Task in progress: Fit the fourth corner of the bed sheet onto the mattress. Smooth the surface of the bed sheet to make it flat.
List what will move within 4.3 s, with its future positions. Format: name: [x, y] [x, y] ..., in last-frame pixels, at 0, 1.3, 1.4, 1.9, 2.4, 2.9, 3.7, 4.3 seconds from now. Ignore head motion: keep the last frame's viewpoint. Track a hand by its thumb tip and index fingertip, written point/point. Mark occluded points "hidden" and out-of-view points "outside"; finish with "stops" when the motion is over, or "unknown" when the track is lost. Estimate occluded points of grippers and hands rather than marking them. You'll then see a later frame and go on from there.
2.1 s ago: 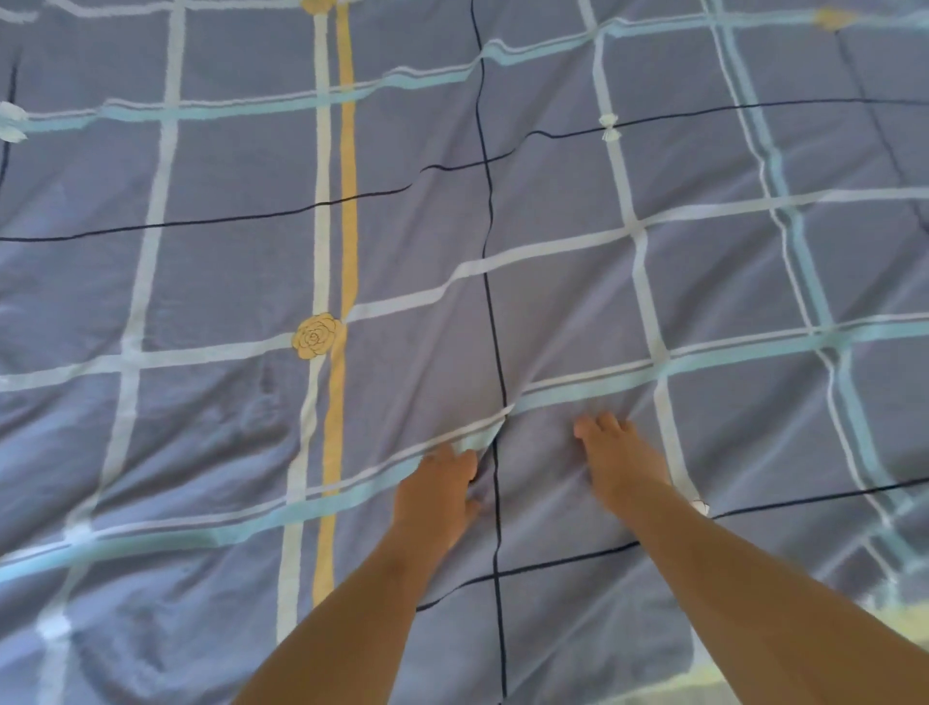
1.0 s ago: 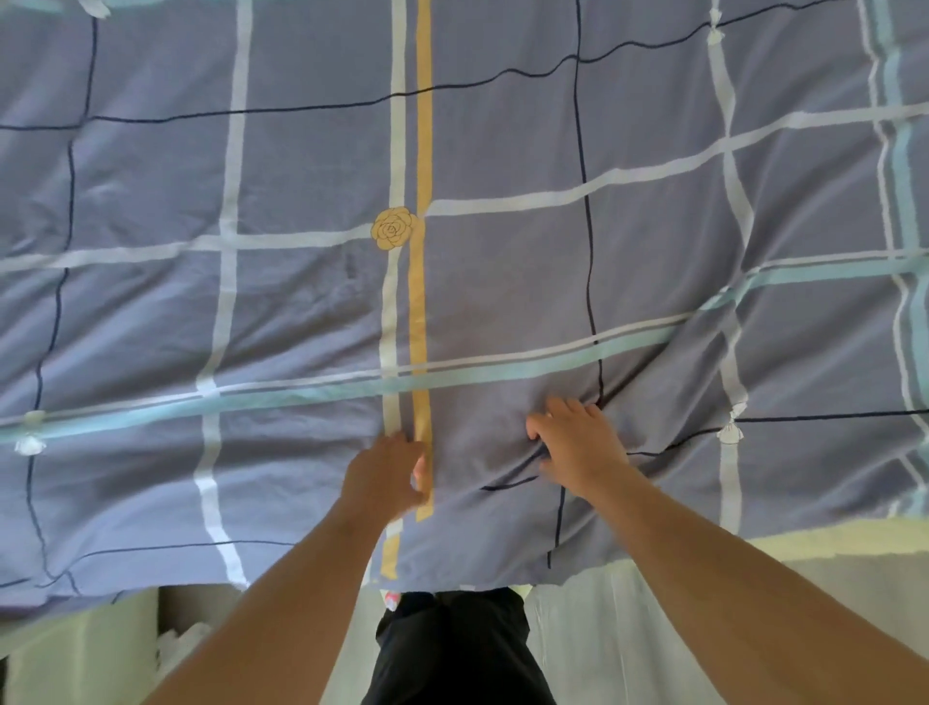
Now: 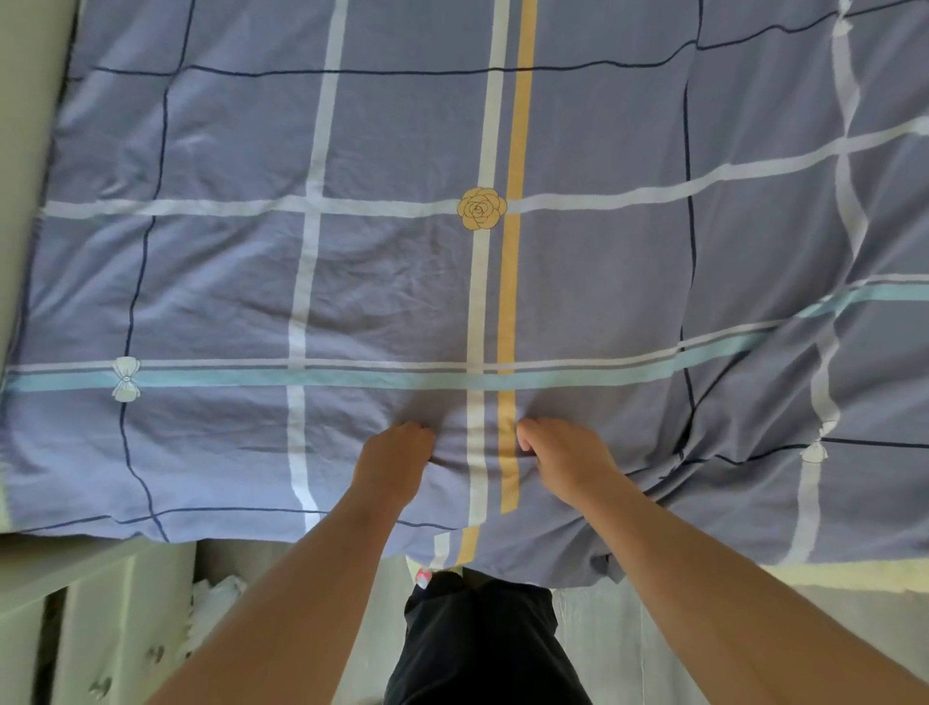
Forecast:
purple plaid bed sheet: [552, 218] [421, 208] [438, 211] [666, 173] [869, 223] [887, 238] [822, 323] [855, 370]
left hand: [411, 449]/[419, 449] [344, 478]/[339, 464] [356, 488]/[344, 472] [649, 398]/[640, 387] [862, 461]/[843, 439] outside/[922, 514] [770, 495]/[760, 496] [835, 604]/[808, 605]
right hand: [548, 451]/[531, 442] [454, 452]/[431, 431] [460, 467]/[444, 454] [766, 352]/[751, 350] outside outside [923, 529]/[914, 533] outside

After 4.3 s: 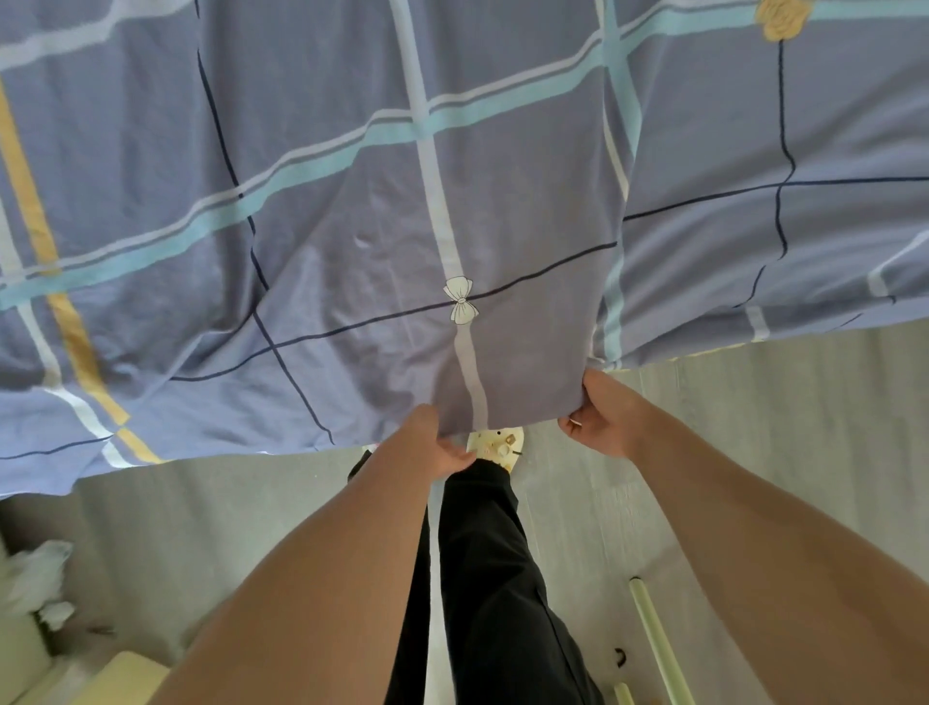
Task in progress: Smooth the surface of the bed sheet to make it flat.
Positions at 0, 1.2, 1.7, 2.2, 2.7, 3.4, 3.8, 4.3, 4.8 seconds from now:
purple plaid bed sheet: [421, 174] [486, 208] [554, 149] [679, 66] [774, 53] [843, 8] outside outside outside
left hand: [446, 411]/[450, 417] [474, 520]/[461, 525] [572, 364]/[570, 356] [683, 283]/[677, 272] [737, 242]/[728, 235] [804, 284]/[782, 271] outside outside outside
right hand: [560, 374]/[552, 372] [661, 458]/[663, 461] [670, 393]/[672, 381] [753, 297]/[759, 262] [824, 225]/[792, 209] [888, 264]/[855, 256] outside outside outside

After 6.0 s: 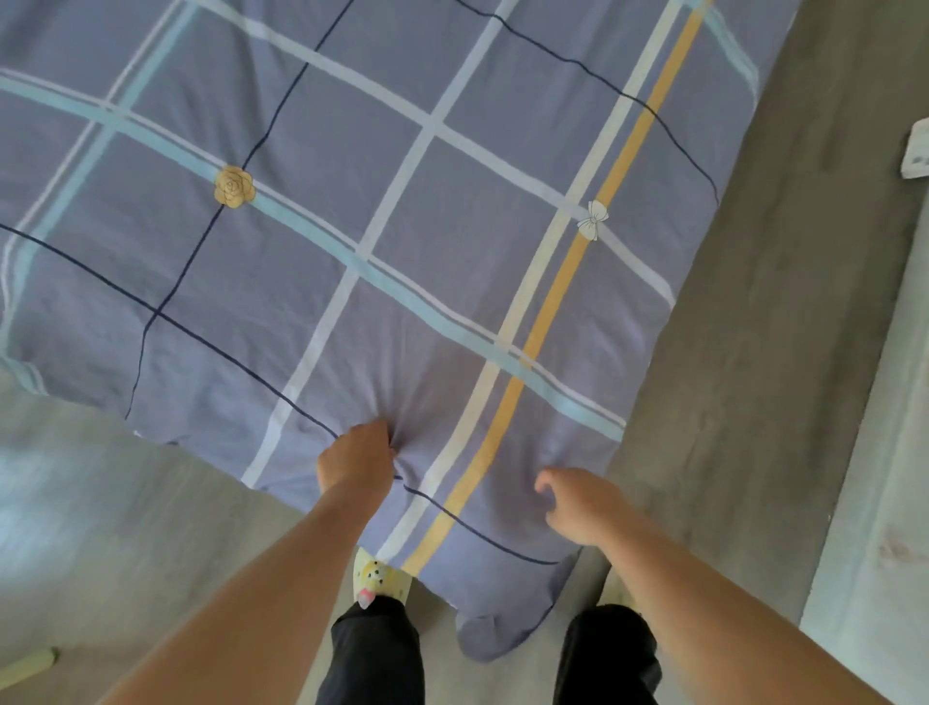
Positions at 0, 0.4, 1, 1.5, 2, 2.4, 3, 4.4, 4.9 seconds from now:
purple plaid bed sheet: [377, 204] [441, 175] [466, 79] [509, 54] outside outside outside [460, 132] [461, 205]
left hand: [378, 445]/[377, 446] [505, 442]/[496, 430] [607, 262]/[601, 257] [599, 171]/[577, 160] [579, 174]/[581, 172] [584, 179]/[585, 175] [608, 186]/[602, 189] [403, 467]/[377, 475] [412, 498]/[408, 489]
right hand: [557, 508]/[549, 483] [724, 420]/[702, 405] [698, 221]/[667, 210] [642, 120]/[607, 122] [605, 106]/[607, 116] [600, 122]/[603, 127] [623, 132]/[618, 134] [474, 373]/[446, 364] [433, 381]/[428, 383]

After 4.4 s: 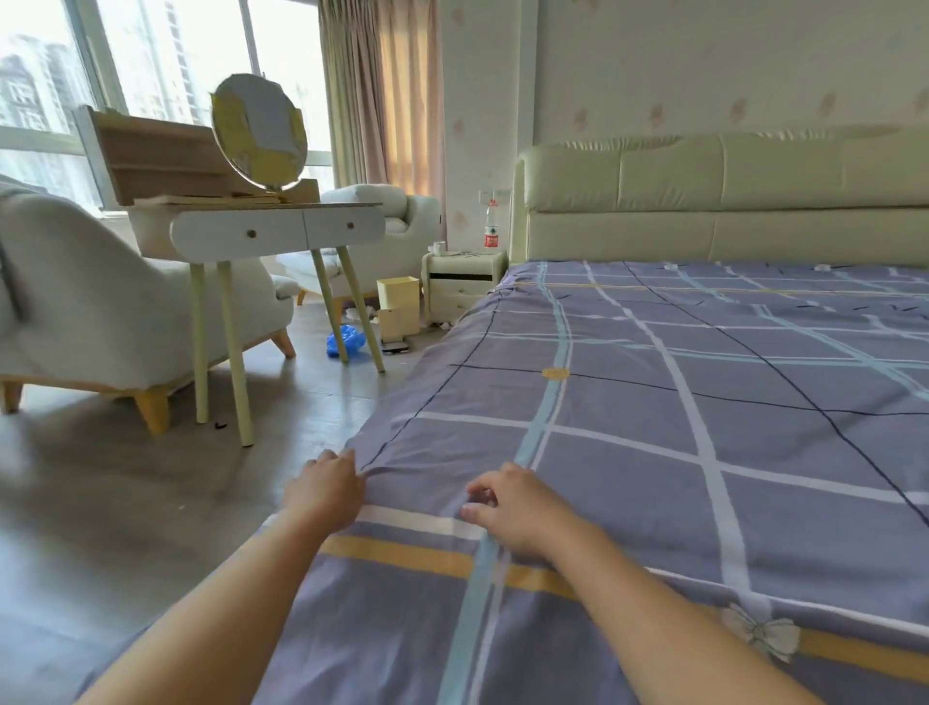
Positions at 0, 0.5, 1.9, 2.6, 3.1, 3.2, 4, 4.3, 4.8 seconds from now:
purple plaid bed sheet: [682, 414] [615, 429] [645, 438] [862, 469] outside outside outside outside outside
left hand: [359, 473]/[353, 465] [326, 521]/[335, 526] [249, 530]/[258, 545] [832, 590]/[819, 568] [856, 575]/[829, 586] [853, 577]/[827, 596] outside outside outside
right hand: [459, 501]/[465, 488] [445, 478]/[444, 485] [396, 502]/[391, 508] outside/[913, 579] outside outside outside outside outside

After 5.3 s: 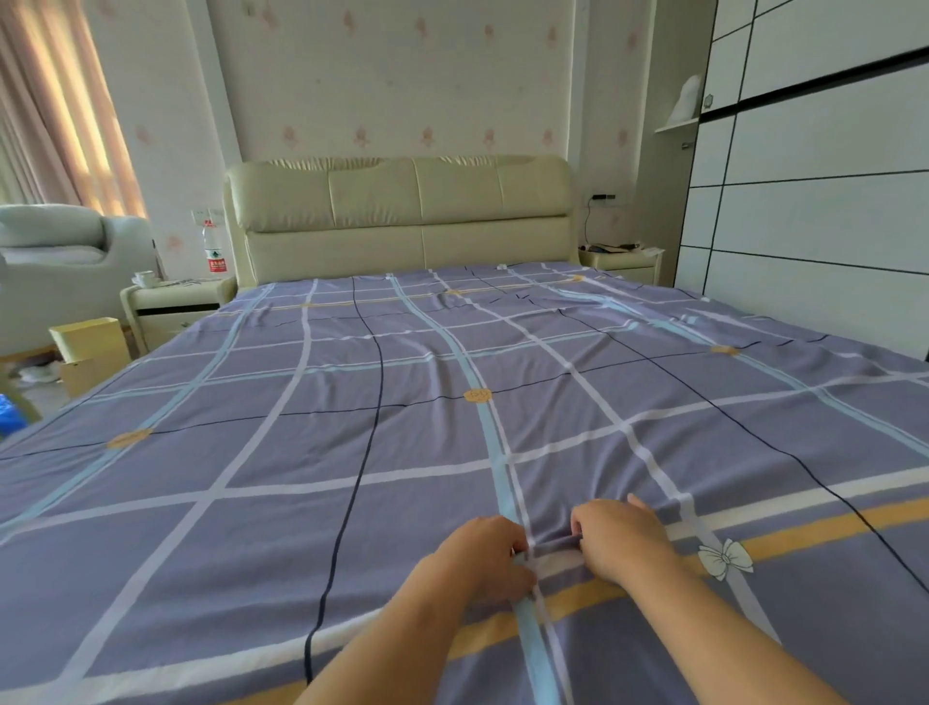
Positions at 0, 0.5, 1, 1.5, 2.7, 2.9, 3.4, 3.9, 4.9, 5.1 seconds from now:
purple plaid bed sheet: [450, 422] [393, 432] [363, 435] [336, 429] [247, 451] [231, 452] [202, 451] [189, 458] [222, 460] [326, 443]
left hand: [526, 566]/[515, 569] [333, 524]/[326, 499] [306, 503]/[290, 519] [209, 528]/[234, 502] outside outside outside outside outside [243, 525]/[247, 479]
right hand: [597, 528]/[578, 533] [384, 541]/[397, 496] [381, 508]/[387, 516] [287, 549]/[309, 512] [105, 567]/[120, 543] [44, 588]/[77, 551] outside/[24, 563] outside [5, 582]/[68, 509] [289, 505]/[306, 462]

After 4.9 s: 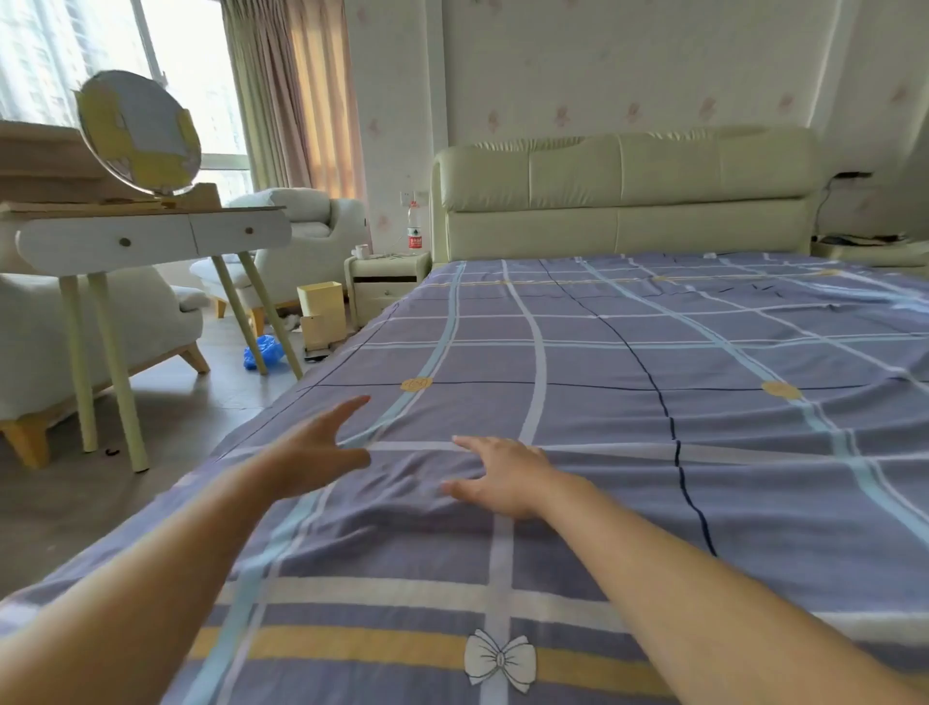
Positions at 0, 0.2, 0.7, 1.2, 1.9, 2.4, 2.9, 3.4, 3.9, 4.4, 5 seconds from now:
purple plaid bed sheet: [610, 410] [687, 412] [875, 419] [928, 426] outside outside [914, 422] [903, 429] [908, 433] outside outside
left hand: [373, 459]/[373, 396] [609, 480]/[591, 434] outside outside outside outside [829, 512]/[808, 523] [838, 489]/[809, 517] [881, 574]/[809, 546] outside outside
right hand: [436, 481]/[451, 429] [656, 470]/[650, 429] outside outside outside outside outside outside outside outside outside

